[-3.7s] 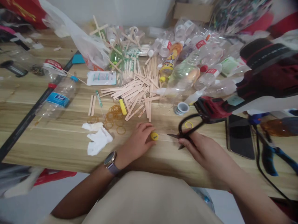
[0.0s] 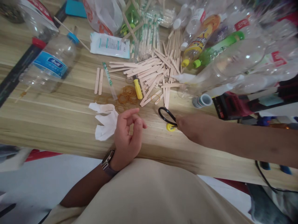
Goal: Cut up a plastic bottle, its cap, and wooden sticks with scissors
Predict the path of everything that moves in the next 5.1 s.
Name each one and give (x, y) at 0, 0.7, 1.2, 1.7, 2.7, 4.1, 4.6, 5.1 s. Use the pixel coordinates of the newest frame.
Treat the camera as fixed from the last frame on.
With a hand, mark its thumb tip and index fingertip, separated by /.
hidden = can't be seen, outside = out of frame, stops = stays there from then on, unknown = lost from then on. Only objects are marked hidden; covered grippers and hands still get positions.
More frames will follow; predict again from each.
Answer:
black scissors: (176, 123) (175, 124) (172, 131) (172, 135) (191, 140) (181, 126) (179, 125) (174, 127)
yellow bottle cap: (171, 127) (171, 127) (171, 127) (171, 127) (159, 131) hidden hidden hidden
left hand: (139, 119)/(138, 111) (136, 119)/(135, 111) (136, 119)/(135, 111) (135, 120)/(134, 111) (181, 140)/(176, 138) (168, 119)/(165, 127) unknown
right hand: (187, 131)/(180, 129) (173, 126)/(181, 128) (188, 134)/(179, 133) (188, 135)/(178, 136) (187, 140)/(184, 145) (177, 127)/(177, 135) (176, 126)/(176, 133) (177, 125)/(174, 132)

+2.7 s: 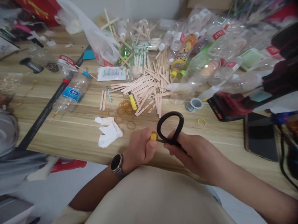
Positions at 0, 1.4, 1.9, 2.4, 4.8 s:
black scissors: (173, 141) (169, 130) (168, 130) (165, 132) (174, 138)
yellow bottle cap: (154, 137) hidden hidden hidden (151, 125)
left hand: (156, 139)/(160, 140) (154, 124)/(155, 132) unknown
right hand: (169, 141)/(169, 146) (165, 131)/(166, 139) (166, 131)/(167, 137) (167, 129)/(166, 137) (158, 130)/(166, 146)

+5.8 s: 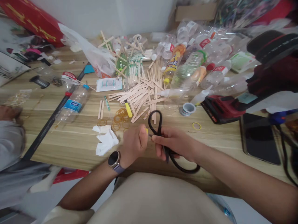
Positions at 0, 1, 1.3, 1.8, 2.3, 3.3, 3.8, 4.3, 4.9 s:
black scissors: (164, 144) (158, 136) (160, 136) (164, 146) (165, 149) (167, 146) (164, 141) (169, 139) (164, 136)
yellow bottle cap: (147, 131) (146, 131) (146, 131) (146, 133) (147, 138) (159, 141) (154, 137) (144, 126) (149, 123)
left hand: (143, 128)/(146, 137) (142, 130)/(145, 139) (142, 128)/(145, 138) (145, 129)/(145, 139) (147, 133)/(145, 142) (170, 147)/(169, 132) (163, 141)/(159, 128) (142, 117)/(153, 123) (147, 117)/(150, 128)
right hand: (151, 136)/(156, 151) (156, 138)/(154, 144) (153, 137)/(156, 149) (151, 136)/(155, 151) (149, 140)/(156, 158) (159, 143)/(157, 149) (155, 140)/(156, 145) (160, 130)/(163, 138) (163, 138)/(163, 138)

